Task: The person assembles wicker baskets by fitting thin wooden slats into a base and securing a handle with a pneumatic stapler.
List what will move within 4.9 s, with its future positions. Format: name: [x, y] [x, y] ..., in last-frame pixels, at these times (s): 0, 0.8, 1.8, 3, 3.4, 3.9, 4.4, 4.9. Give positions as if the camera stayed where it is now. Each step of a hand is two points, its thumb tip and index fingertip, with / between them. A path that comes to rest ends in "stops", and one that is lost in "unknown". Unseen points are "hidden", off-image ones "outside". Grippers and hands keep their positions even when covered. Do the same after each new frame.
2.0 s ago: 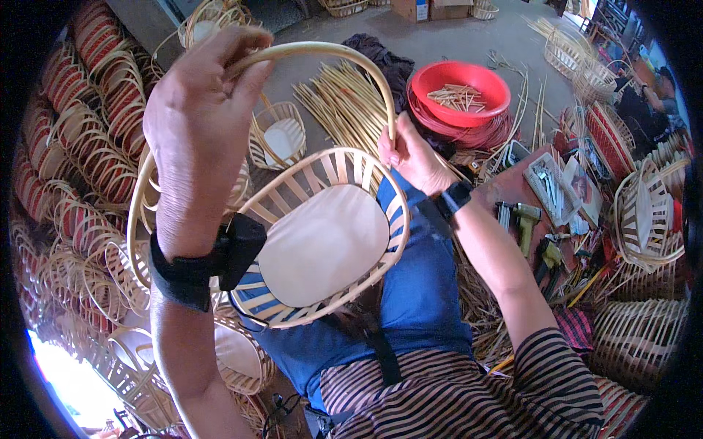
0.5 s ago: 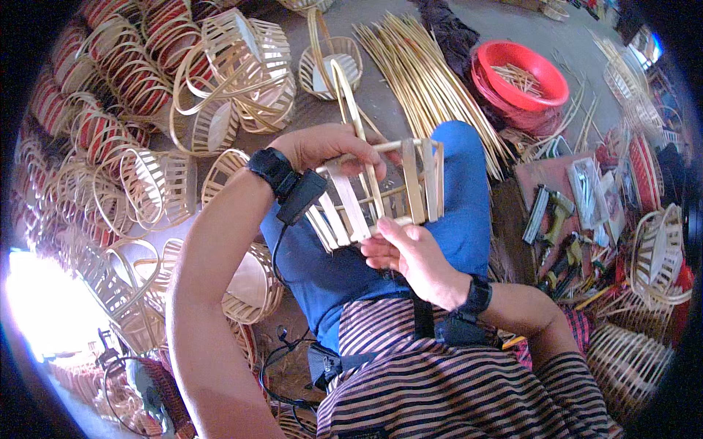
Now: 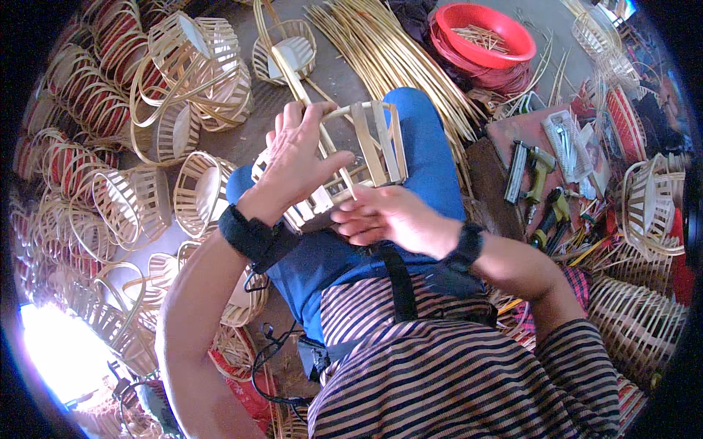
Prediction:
oval slatted basket with handle: [335, 162] [338, 171] [351, 162] [351, 195] [352, 194] [346, 174] [316, 161] [308, 163]
yellow pneumatic stapler with black magazine: [555, 214] [567, 201] [435, 213] [415, 161] [406, 157] [524, 166] [561, 207] [554, 206]
left hand: [350, 149]/[336, 99] [359, 159]/[346, 98] [371, 144]/[355, 88] [383, 176]/[333, 92] [382, 171]/[335, 89] [294, 197]/[265, 149] [393, 153]/[389, 142] [359, 144]/[363, 125]
right hand: [362, 181]/[349, 202] [555, 201]/[562, 200] [452, 232]/[445, 220] [449, 173]/[429, 140] [449, 167]/[428, 135] [523, 169]/[519, 153] [553, 206]/[561, 203] [550, 203]/[559, 197]

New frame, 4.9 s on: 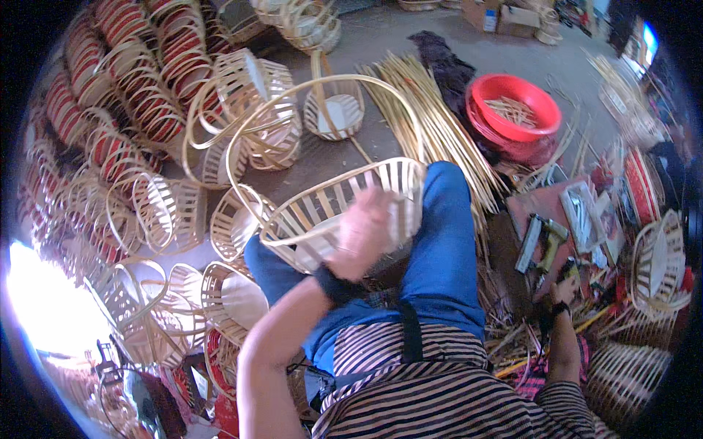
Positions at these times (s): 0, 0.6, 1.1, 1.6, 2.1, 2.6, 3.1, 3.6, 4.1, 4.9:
oval slatted basket with handle: [343, 216] [334, 260] [309, 289] [308, 297] [334, 276] [349, 256] [351, 245] [359, 236] [367, 222] [352, 217]
long thin wooden strip: hidden hidden hidden hidden hidden [459, 171] [422, 179] [313, 156] [298, 122] [284, 132]
left hand: [390, 206]/[397, 189] [289, 251]/[300, 244] [267, 278]/[274, 280] [257, 289]/[264, 291] [288, 270]/[293, 265] [310, 236]/[315, 240] [328, 204]/[330, 215] [361, 186]/[368, 189] [361, 233]/[341, 162] [349, 246]/[334, 171]
right hand: [565, 275]/[575, 268] [471, 243]/[477, 227] [459, 244]/[460, 241] [462, 244]/[464, 244] [457, 232]/[454, 239] [500, 229]/[492, 234] [487, 307]/[476, 315] [393, 282]/[397, 279] [370, 259]/[369, 269] [553, 275]/[576, 279]

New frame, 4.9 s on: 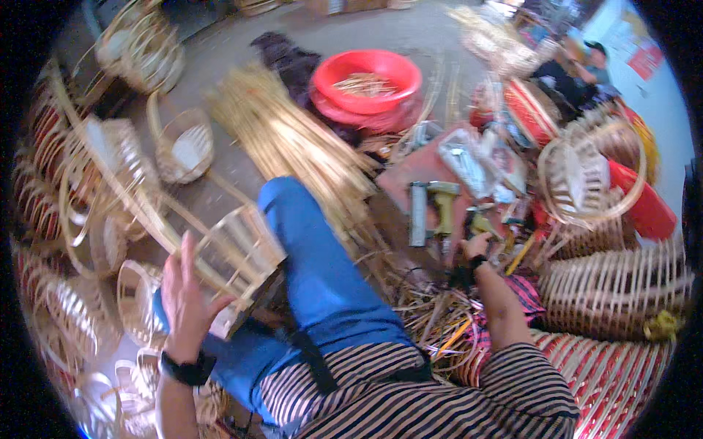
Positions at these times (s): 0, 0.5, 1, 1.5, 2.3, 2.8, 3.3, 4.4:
oval slatted basket with handle: [231, 261] [247, 268] [249, 270] [247, 269] [252, 285] [235, 276] [219, 289] [252, 202]
yellow pneumatic stapler with black magazine: [478, 227] [421, 228] [334, 291] [329, 294] [263, 258] [431, 218] [492, 232] hidden
olive pneumatic stapler with silver magazine: [436, 206] [436, 206] [436, 206] [436, 206] [436, 206] [436, 206] [436, 206] [395, 190]
long thin wooden strip: [134, 203] [189, 200] [202, 201] [198, 200] [203, 188] [157, 200] [98, 219] [105, 263]
left hand: [240, 292]/[192, 225] [275, 267]/[218, 195] [282, 257]/[223, 187] [277, 260]/[222, 187] [200, 175]/[228, 170] [147, 209]/[138, 168] [114, 195]/[110, 185] [157, 186]/[153, 165]
right hand: [467, 227]/[493, 222] [432, 232]/[428, 219] [372, 297]/[356, 281] [365, 296]/[351, 280] [321, 255]/[299, 225] [441, 225]/[434, 206] [491, 240]/[507, 221] [377, 210]/[369, 206]

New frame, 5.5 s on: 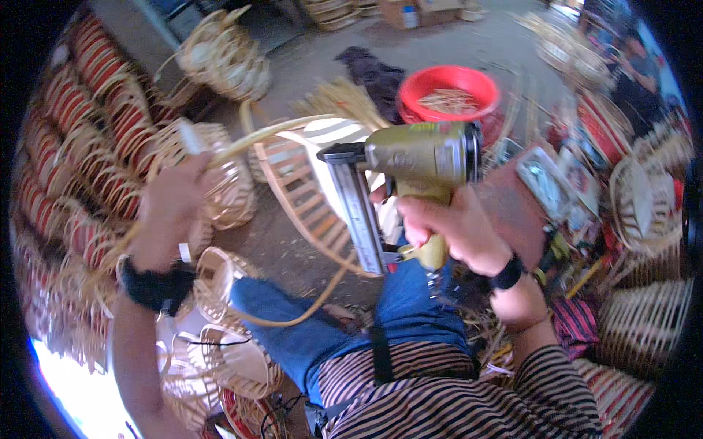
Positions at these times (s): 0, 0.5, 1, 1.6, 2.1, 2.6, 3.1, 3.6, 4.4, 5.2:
oval slatted basket with handle: [324, 195] [345, 252] [348, 250] [347, 254] [348, 253] [350, 253] [339, 249] [319, 275] stops
olive pneumatic stapler with silver magazine: [412, 176] [520, 227] [521, 209] [521, 209] [521, 209] [521, 209] [521, 209] [521, 209] [521, 209] [500, 197]
long thin wooden strip: [176, 181] [226, 155] [248, 118] [219, 194] [243, 200] [251, 188] [232, 186] [232, 206] [237, 223] [249, 208]
left hand: [232, 156]/[226, 144] [313, 165]/[311, 158] [336, 149]/[326, 141] [230, 188]/[214, 189] [252, 199]/[242, 168] [310, 149]/[302, 125] [203, 220]/[195, 196] [206, 235]/[201, 210] [238, 226]/[237, 204] [260, 207]/[258, 187]
right hand: [420, 195]/[408, 182] [527, 214]/[523, 219] [341, 154]/[338, 138] [333, 165]/[351, 162] [347, 167]/[360, 161] [317, 171]/[319, 118] [332, 118]/[357, 107] [309, 159]/[330, 151] [488, 185]/[498, 170] [495, 199]/[496, 201]

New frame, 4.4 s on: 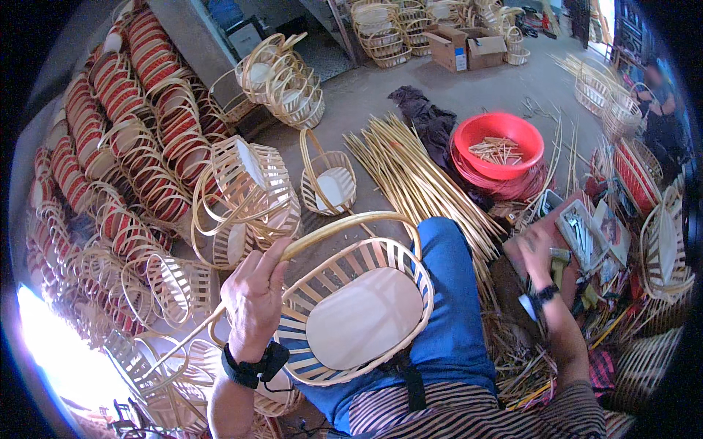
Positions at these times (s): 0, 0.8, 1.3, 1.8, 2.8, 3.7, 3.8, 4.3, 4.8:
oval slatted basket with handle: [354, 312] [355, 310] [354, 311] [358, 310] [343, 319] [340, 316] [340, 318] [343, 317] [350, 318]
olive pneumatic stapler with silver magazine: [552, 261] [534, 247] [449, 256] [454, 257] [411, 284] [404, 274] [398, 277] [400, 271] [361, 304]
long thin wooden strip: [288, 252] [300, 240] [306, 243] [310, 245] [313, 242] [291, 246] [292, 247] [297, 242] [283, 245]
left hand: [289, 255]/[290, 234] [312, 240]/[312, 221] [316, 244]/[315, 223] [317, 246]/[317, 226] [324, 240]/[321, 207] [297, 249]/[284, 222] [300, 248]/[285, 222] [303, 244]/[292, 227] [284, 253]/[277, 235]
right hand: [522, 234]/[531, 219] [528, 249]/[529, 250] [444, 272]/[434, 254] [446, 269]/[436, 253] [404, 316]/[403, 293] [405, 297]/[395, 272] [404, 299]/[388, 275] [401, 301]/[396, 285] [378, 299]/[376, 291]

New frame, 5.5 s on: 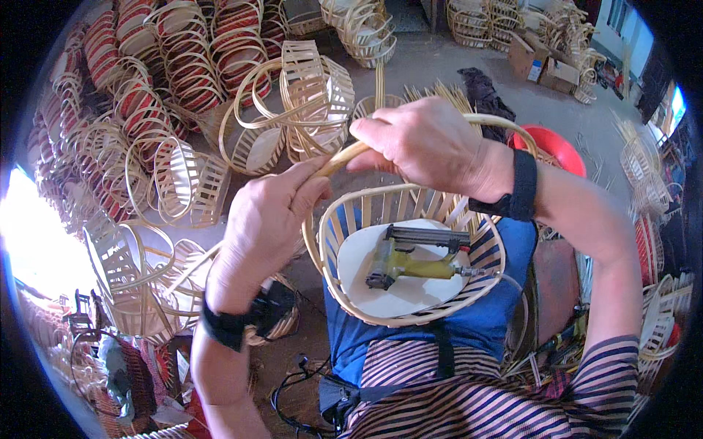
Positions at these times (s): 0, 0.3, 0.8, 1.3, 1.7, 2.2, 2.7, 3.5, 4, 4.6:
oval slatted basket with handle: [409, 255] [410, 259] [410, 263] [405, 261] [412, 260] [417, 257] [417, 252] [417, 255] [401, 249] [374, 237]
olive pneumatic stapler with silver magazine: [415, 258] [415, 258] [415, 258] [415, 258] [415, 258] [406, 245] [483, 211] [474, 238] [556, 248] [547, 302]
long thin wooden strip: [343, 157] [346, 169] [351, 185] [366, 176] [372, 135] [430, 116] [429, 114] [433, 108] [401, 83] [334, 62]
left hand: [334, 168]/[334, 153] [337, 181]/[332, 160] [346, 231]/[347, 220] [368, 234]/[353, 240] [351, 215]/[352, 210] [377, 204]/[373, 201] [406, 177]/[391, 180] [411, 173]/[395, 180] [335, 234]/[338, 227] [320, 228]/[309, 239]
right hand: [366, 159]/[392, 132] [367, 166]/[389, 144] [365, 228]/[345, 153] [377, 195]/[377, 150] [369, 193]/[353, 140] [424, 254]/[421, 233] [481, 239]/[477, 209] [479, 265]/[481, 194] [560, 244]/[558, 238] [558, 295]/[558, 295]

